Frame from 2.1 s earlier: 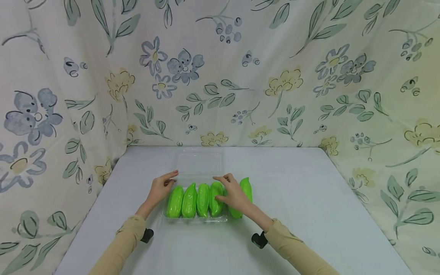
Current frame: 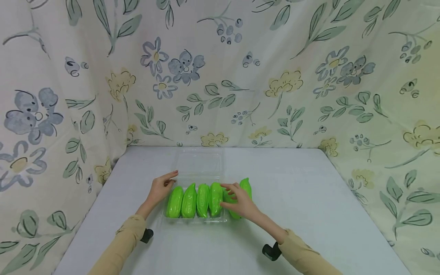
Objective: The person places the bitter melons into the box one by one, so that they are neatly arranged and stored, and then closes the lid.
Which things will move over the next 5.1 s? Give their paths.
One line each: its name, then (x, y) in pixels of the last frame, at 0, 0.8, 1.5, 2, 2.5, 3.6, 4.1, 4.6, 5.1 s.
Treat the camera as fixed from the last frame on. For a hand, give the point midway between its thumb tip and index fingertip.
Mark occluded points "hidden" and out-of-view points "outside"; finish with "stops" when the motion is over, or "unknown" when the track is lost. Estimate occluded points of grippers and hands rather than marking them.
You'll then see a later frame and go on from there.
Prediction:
right hand: (220, 196) (237, 188) (251, 180) (249, 177) (244, 181) (242, 185) stops

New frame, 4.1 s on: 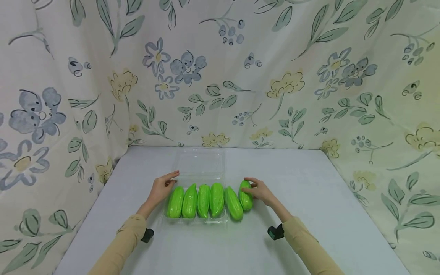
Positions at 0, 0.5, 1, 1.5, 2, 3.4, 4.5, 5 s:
green bitter melon: (245, 196) (246, 196) (246, 196) (248, 195) (251, 192) (225, 186) (203, 191) (194, 195)
right hand: (243, 185) (243, 185) (243, 185) (247, 184) (250, 181) (225, 174) (203, 179) (195, 182)

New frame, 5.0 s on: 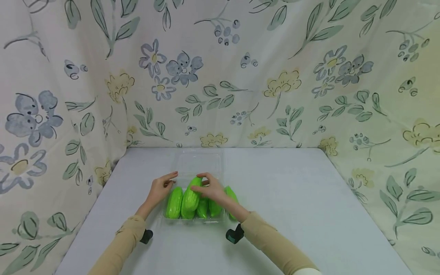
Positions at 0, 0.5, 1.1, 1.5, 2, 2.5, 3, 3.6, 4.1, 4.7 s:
green bitter melon: (192, 195) (186, 198) (181, 200) stops
right hand: (193, 183) (185, 185) (178, 188) (176, 188) (178, 188) (179, 188) (189, 183) (206, 182) (225, 173) (234, 177)

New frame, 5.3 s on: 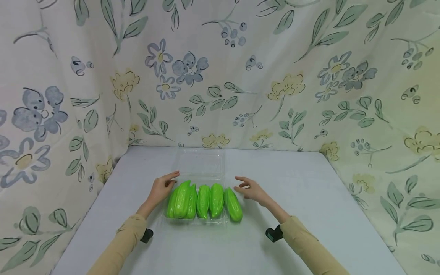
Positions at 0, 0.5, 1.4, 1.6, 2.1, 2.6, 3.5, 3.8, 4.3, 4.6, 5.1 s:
green bitter melon: (233, 205) (233, 205) (234, 205) (234, 205) (235, 205) (237, 204) (242, 201) (240, 197) (242, 195) (238, 194) (232, 193)
right hand: (234, 184) (229, 194) (228, 197) (228, 197) (230, 197) (233, 196) (239, 192) (238, 188) (240, 185) (237, 185) (231, 183)

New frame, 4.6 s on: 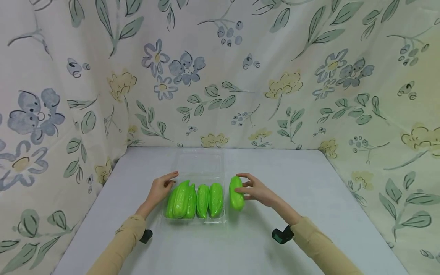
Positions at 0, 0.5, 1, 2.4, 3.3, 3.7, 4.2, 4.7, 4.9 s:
green bitter melon: (236, 193) (230, 192) (224, 190) (207, 194) stops
right hand: (236, 184) (230, 182) (223, 180) (206, 184) (204, 187) (205, 187) (205, 186) (212, 182) (218, 176)

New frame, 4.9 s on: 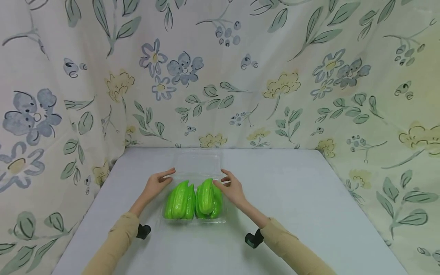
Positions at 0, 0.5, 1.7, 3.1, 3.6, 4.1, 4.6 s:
green bitter melon: (217, 202) (217, 202) (224, 202) (234, 198) (234, 184) (236, 181) (236, 181)
green bitter melon: (179, 200) (179, 200) (185, 200) (193, 198) (198, 184) (201, 181) (201, 181)
green bitter melon: (206, 196) (206, 196) (212, 196) (221, 196) (223, 182) stops
clear plastic clamshell box: (195, 199) (195, 199) (201, 196) (210, 197) (213, 184) (215, 181) (215, 181)
left hand: (172, 175) (166, 171) (173, 170) (175, 221) (183, 202) (185, 200) (187, 199)
right hand: (217, 177) (226, 171) (230, 169) (240, 183) (244, 180) (242, 202) (242, 202)

